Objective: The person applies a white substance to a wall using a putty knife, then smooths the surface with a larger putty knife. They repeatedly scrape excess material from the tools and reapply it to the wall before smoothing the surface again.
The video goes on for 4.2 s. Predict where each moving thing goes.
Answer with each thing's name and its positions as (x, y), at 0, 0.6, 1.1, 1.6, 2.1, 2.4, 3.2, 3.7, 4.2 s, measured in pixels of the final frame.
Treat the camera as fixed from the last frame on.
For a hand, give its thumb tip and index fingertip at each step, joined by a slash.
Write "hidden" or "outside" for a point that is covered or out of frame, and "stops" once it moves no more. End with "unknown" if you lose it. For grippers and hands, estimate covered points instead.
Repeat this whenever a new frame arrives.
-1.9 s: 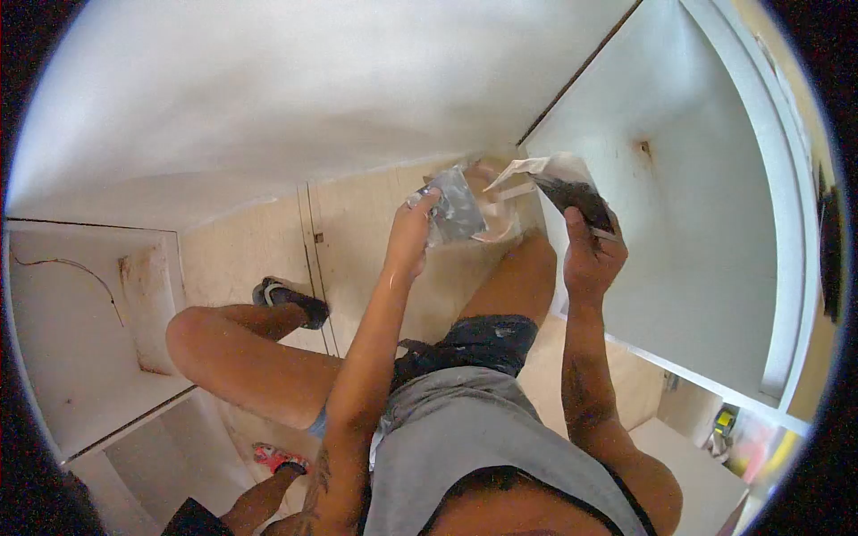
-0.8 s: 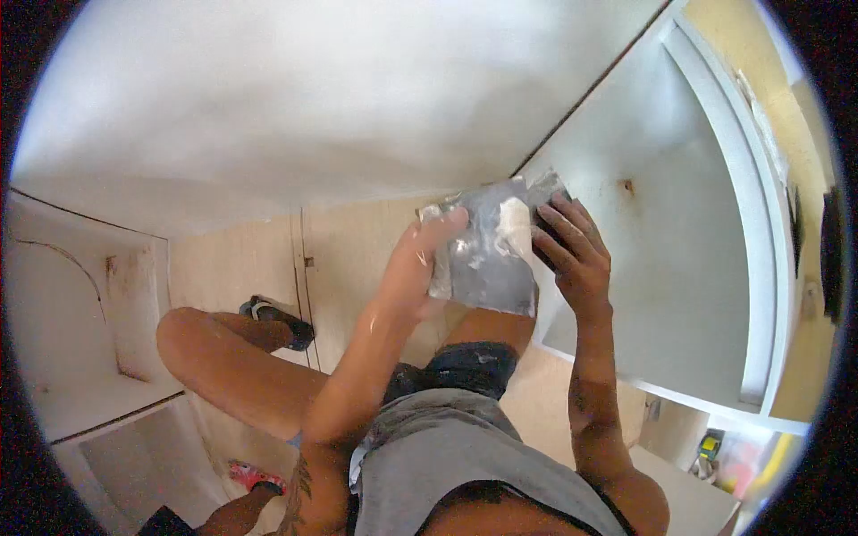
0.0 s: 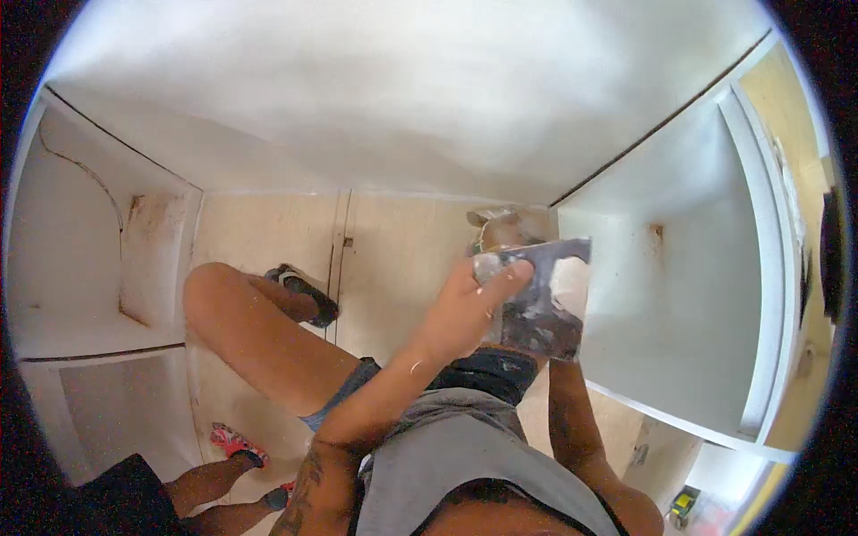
wide steel putty scraper: (539, 296) (498, 260) (464, 268) (343, 251) (293, 260) (274, 255) (244, 255) (268, 256) (249, 238)
dark steel putty scraper: (598, 239) (576, 247) (491, 307) (430, 211) (443, 192) (470, 182) (455, 167) (349, 158) (292, 161)
left hand: (523, 263)/(530, 258) (471, 255)/(485, 245) (440, 307)/(482, 292) (318, 259)/(351, 255) (278, 255)/(295, 263) (261, 255)/(281, 262) (236, 261)/(253, 256) (261, 267)/(265, 258) (241, 246)/(249, 235)
right hand: (540, 284)/(542, 275) (593, 259)/(576, 252) (490, 302)/(491, 280) (433, 223)/(428, 212) (431, 197)/(437, 191) (458, 184)/(471, 180) (446, 171)/(458, 162) (338, 166)/(354, 151) (286, 173)/(299, 154)

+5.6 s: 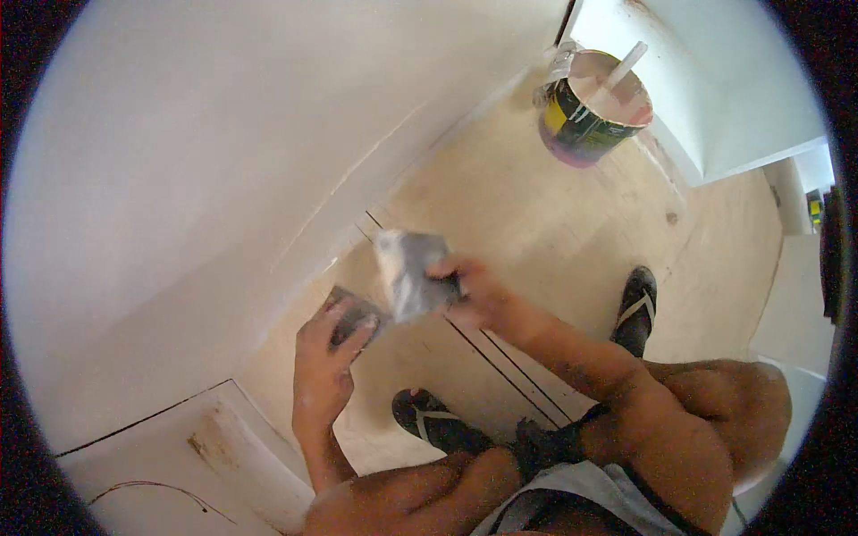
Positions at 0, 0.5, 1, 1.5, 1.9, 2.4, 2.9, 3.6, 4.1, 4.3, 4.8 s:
wide steel putty scraper: (353, 319) (373, 349) (361, 373) (326, 406) (309, 428) (302, 397) (294, 360) (387, 360) (376, 377) (375, 383) (313, 421)
dark steel putty scraper: (414, 275) (500, 64) (418, 121) (303, 241) (263, 303) (320, 409) (366, 294) (517, 31) (423, 70) (326, 142) (215, 314)
left hand: (345, 351)/(373, 320) (366, 367)/(383, 351) (355, 394)/(368, 373) (331, 422)/(319, 397) (311, 448)/(297, 422) (283, 398)/(291, 382) (306, 377)/(290, 348) (375, 380)/(400, 364) (370, 397)/(384, 376) (371, 403)/(382, 383) (323, 434)/(307, 412)
right hand: (428, 276)/(421, 272) (492, 74)/(498, 68) (415, 131)/(419, 109) (311, 258)/(300, 228) (272, 322)/(252, 291) (320, 417)/(281, 401) (382, 291)/(369, 286) (506, 47)/(509, 40) (415, 88)/(426, 65) (328, 173)/(322, 139) (235, 328)/(198, 303)

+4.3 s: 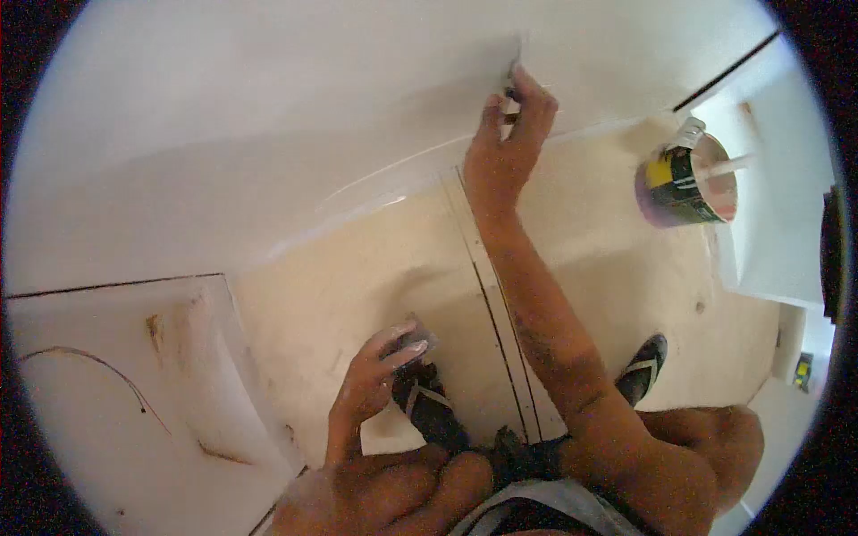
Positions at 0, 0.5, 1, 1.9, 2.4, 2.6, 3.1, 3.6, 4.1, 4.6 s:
wide steel putty scraper: (410, 342) (315, 357) (299, 355) (373, 360) (356, 359) (348, 358) (317, 342) (363, 312) (417, 268) (437, 300)
dark steel putty scraper: (513, 80) (265, 194) (291, 319) (623, 87) (441, 133) (376, 167) (307, 233) (400, 269) (479, 263) (642, 121)
left hand: (394, 361)/(422, 345) (323, 376)/(311, 344) (270, 349)/(288, 324) (340, 364)/(340, 330) (316, 357)/(328, 337) (315, 362)/(325, 344) (287, 346)/(301, 329) (324, 304)/(333, 279) (413, 307)/(447, 283) (434, 316)/(456, 304)
right hand: (495, 109)/(514, 75) (277, 221)/(256, 171) (304, 322)/(273, 282) (612, 103)/(630, 82) (432, 165)/(455, 116) (370, 195)/(381, 147) (323, 249)/(307, 218) (401, 290)/(386, 252) (494, 297)/(490, 266) (637, 125)/(640, 117)

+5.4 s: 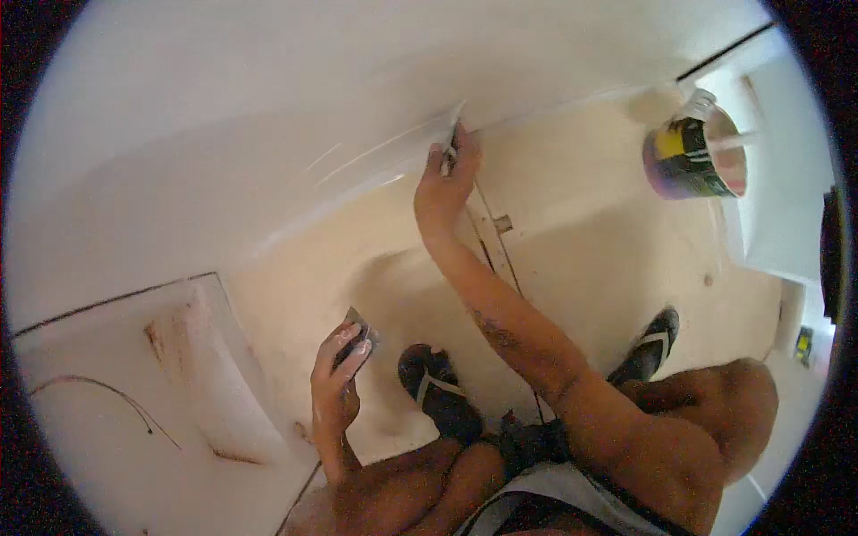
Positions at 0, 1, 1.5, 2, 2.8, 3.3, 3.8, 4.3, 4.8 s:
wide steel putty scraper: (355, 340) (336, 309) (345, 334) (334, 353) (339, 340) (425, 290) (485, 251) (480, 271) (453, 287)
dark steel putty scraper: (452, 137) (379, 344) (659, 89) (480, 115) (347, 211) (492, 247) (532, 233) (647, 96) (575, 106)
left hand: (353, 359)/(370, 343) (314, 304)/(336, 278) (301, 328)/(316, 306) (298, 353)/(311, 335) (311, 348)/(321, 330) (392, 296)/(389, 269) (474, 282)/(516, 261) (467, 291)/(499, 275) (440, 305)/(468, 290)
right hand: (437, 147)/(456, 125) (388, 357)/(346, 350) (647, 91)/(664, 77) (466, 134)/(492, 98) (361, 229)/(342, 198) (475, 267)/(467, 232) (550, 234)/(539, 230) (639, 107)/(635, 105) (565, 116)/(577, 105)

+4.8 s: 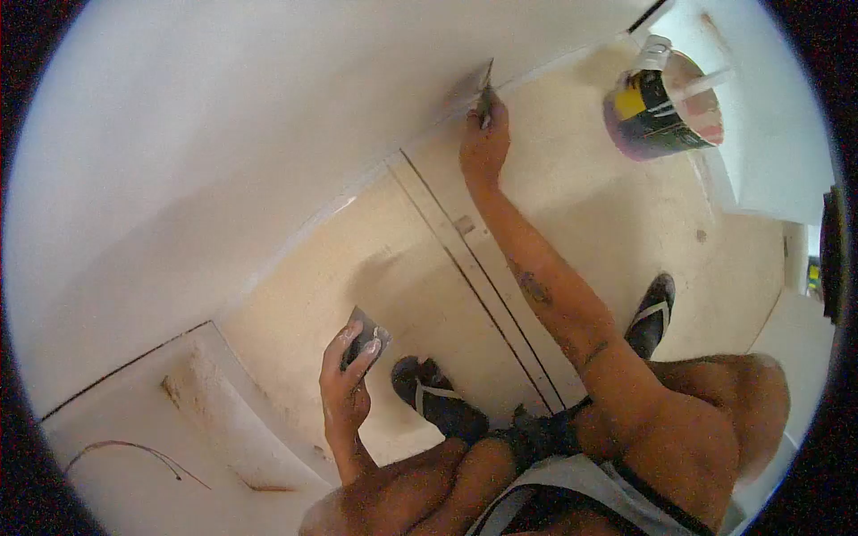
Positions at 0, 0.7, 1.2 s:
wide steel putty scraper: (365, 340) (296, 391) (292, 364)
dark steel putty scraper: (485, 94) (278, 250) (318, 381)
left hand: (358, 358)/(377, 344) (311, 402)/(294, 379) (276, 368)/(287, 352)
right hand: (475, 109)/(488, 91) (276, 269)/(279, 239) (328, 389)/(288, 387)

